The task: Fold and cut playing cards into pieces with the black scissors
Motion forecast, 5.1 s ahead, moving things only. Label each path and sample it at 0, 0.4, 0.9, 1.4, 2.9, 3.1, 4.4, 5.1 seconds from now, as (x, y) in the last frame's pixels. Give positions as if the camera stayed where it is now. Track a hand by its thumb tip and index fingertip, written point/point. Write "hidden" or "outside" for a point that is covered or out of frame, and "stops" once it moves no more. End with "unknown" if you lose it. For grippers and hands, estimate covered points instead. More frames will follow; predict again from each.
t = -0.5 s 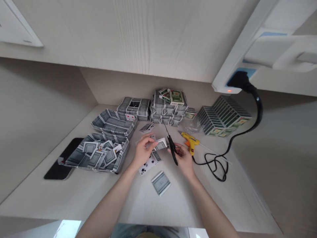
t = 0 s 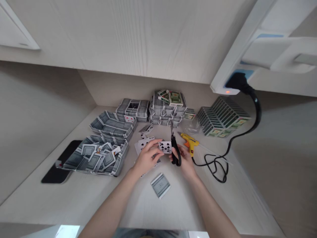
black scissors: (174, 145) (173, 145) (171, 145) (169, 145) (168, 146) (169, 146) (164, 157) (164, 156)
small playing card piece: (165, 147) (164, 150) (165, 155) (166, 155) (167, 160) (166, 157) (145, 137) (150, 140)
ten of spades playing card: (143, 143) (143, 143) (143, 143) (143, 143) (143, 143) (143, 143) (150, 134) (154, 138)
left hand: (162, 154)/(163, 155) (161, 153)/(162, 146) (165, 158)/(166, 159) (169, 161)/(166, 154) (169, 156)/(167, 164) (168, 154)/(166, 162) (146, 138)/(147, 143) (151, 141)/(151, 148)
right hand: (173, 149)/(173, 147) (173, 150)/(172, 146) (168, 155)/(171, 146) (170, 156)/(170, 147) (171, 158)/(169, 151) (171, 155)/(170, 151) (173, 169)/(159, 158) (175, 167)/(160, 158)

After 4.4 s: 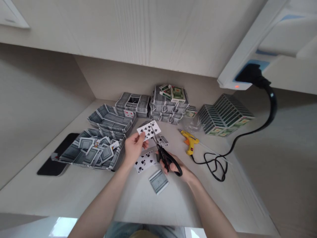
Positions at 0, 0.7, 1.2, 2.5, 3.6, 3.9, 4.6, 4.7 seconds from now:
left hand: (146, 133)/(146, 139) (151, 137)/(150, 144) stops

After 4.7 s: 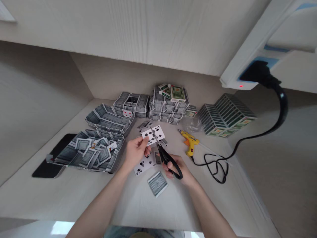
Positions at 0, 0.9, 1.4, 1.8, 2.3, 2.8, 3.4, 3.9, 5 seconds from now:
black scissors: (163, 155) (163, 155) (166, 153) (170, 149) (167, 149) (168, 149) (170, 147) (166, 146) (165, 142)
ten of spades playing card: (153, 135) (152, 135) (149, 135) (148, 138) (149, 142) (155, 144) (157, 143) (157, 145) (165, 150)
left hand: (150, 138)/(149, 147) (149, 138)/(148, 148) (147, 137)/(149, 143) (148, 138)/(148, 140) (145, 134)/(151, 142) (153, 142)/(155, 138) (159, 146)/(160, 143) (158, 145)/(160, 141) (165, 151)/(165, 146)
right hand: (168, 164)/(159, 158) (164, 162)/(159, 159) (170, 162)/(162, 156) (172, 155)/(167, 152) (167, 155)/(163, 153) (168, 153)/(166, 157) (165, 155)/(170, 143) (171, 155)/(171, 144) (165, 158)/(167, 149)

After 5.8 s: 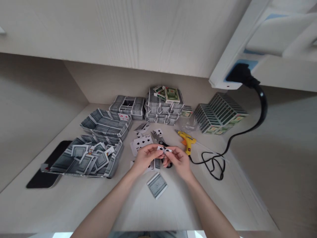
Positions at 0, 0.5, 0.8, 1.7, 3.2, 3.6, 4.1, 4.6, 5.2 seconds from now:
ten of spades playing card: (164, 150) (165, 150) (164, 152) (163, 154) (159, 155) (160, 154) (161, 157) stops
left hand: (163, 152)/(162, 147) (161, 150)/(160, 149) (161, 150)/(161, 149) (161, 151)/(161, 152) (159, 147)/(163, 145) (162, 152)/(166, 149) (161, 151)/(169, 151) (161, 151)/(167, 152) (161, 150)/(164, 155)
right hand: (167, 153)/(166, 151) (166, 154)/(165, 150) (167, 153)/(166, 152) (168, 153)/(167, 156) (162, 157)/(159, 153) (161, 157)/(158, 154) (161, 159)/(157, 157) (160, 159)/(159, 164) (161, 159)/(155, 166)

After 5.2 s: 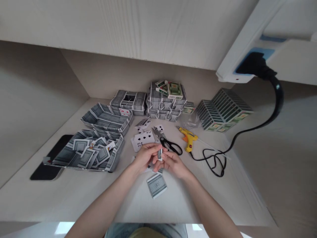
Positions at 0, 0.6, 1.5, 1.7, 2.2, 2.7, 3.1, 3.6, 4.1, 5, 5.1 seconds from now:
ten of spades playing card: (160, 154) (160, 151) (159, 153) (160, 154) (159, 153) (159, 152) (159, 152) (161, 150) (161, 150) (162, 145) (162, 146)
left hand: (162, 146)/(165, 151) (161, 143)/(165, 146) (162, 145)/(163, 149) (163, 146)/(163, 150) (161, 144)/(162, 151) (162, 144)/(163, 146) (161, 144)/(163, 146) (163, 146)/(162, 148) (162, 145)/(162, 150) (163, 147)/(164, 143) (163, 148)/(164, 145)
right hand: (162, 155)/(155, 162) (162, 152)/(157, 158) (161, 155)/(156, 159) (162, 155)/(157, 157) (161, 154)/(156, 157) (161, 153)/(155, 155) (161, 152)/(156, 154) (160, 152)/(156, 157) (159, 153)/(157, 159) (167, 151)/(163, 144) (166, 152)/(163, 145)

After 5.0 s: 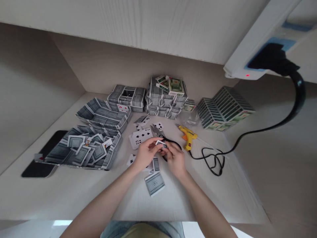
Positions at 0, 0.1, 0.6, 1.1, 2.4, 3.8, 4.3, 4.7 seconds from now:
ten of spades playing card: (161, 143) (161, 144) (157, 148) (162, 149) (165, 151) (163, 151) (164, 153) (163, 149)
left hand: (162, 145)/(163, 141) (162, 146)/(163, 143) (160, 148)/(159, 146) (160, 146)/(153, 155) (164, 149)/(162, 159) (164, 149)/(163, 159) (164, 149)/(161, 160) (167, 152)/(161, 159)
right hand: (166, 149)/(162, 143) (165, 150)/(162, 143) (164, 153)/(157, 146) (162, 154)/(163, 148) (165, 153)/(164, 153) (166, 148)/(165, 157) (168, 148)/(168, 161) (170, 146)/(172, 159)

